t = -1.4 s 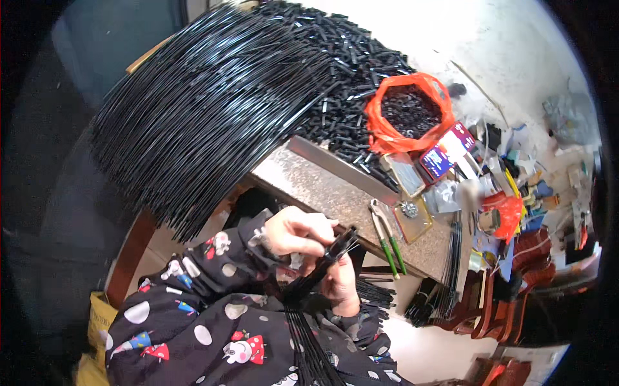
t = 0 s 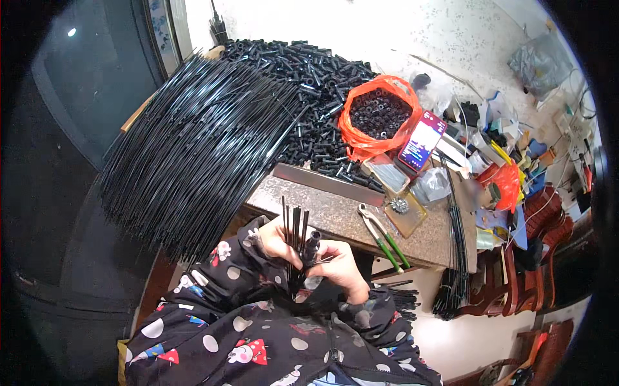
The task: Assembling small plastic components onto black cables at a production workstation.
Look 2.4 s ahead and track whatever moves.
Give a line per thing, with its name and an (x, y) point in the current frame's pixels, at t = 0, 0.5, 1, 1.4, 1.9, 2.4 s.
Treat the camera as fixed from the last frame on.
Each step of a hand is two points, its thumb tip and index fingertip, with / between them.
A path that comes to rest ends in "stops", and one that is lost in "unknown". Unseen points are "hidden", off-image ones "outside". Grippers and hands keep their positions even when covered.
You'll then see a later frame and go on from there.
bundle of black ribs with plastic runner: (303, 256) (307, 235) (308, 230) (305, 227) (313, 222) (292, 186)
green-handled pliers: (380, 235) (380, 235) (380, 235) (380, 235) (379, 234) (360, 241)
left hand: (302, 268)/(311, 252) (318, 249)/(318, 231) (321, 243)/(323, 235) (318, 241)/(324, 231) (336, 234)/(331, 226) (327, 241)/(311, 152)
right hand: (307, 271)/(316, 262) (313, 242)/(323, 239) (315, 238)/(331, 235) (315, 239)/(322, 228) (378, 260)/(385, 239) (368, 289)/(374, 273)

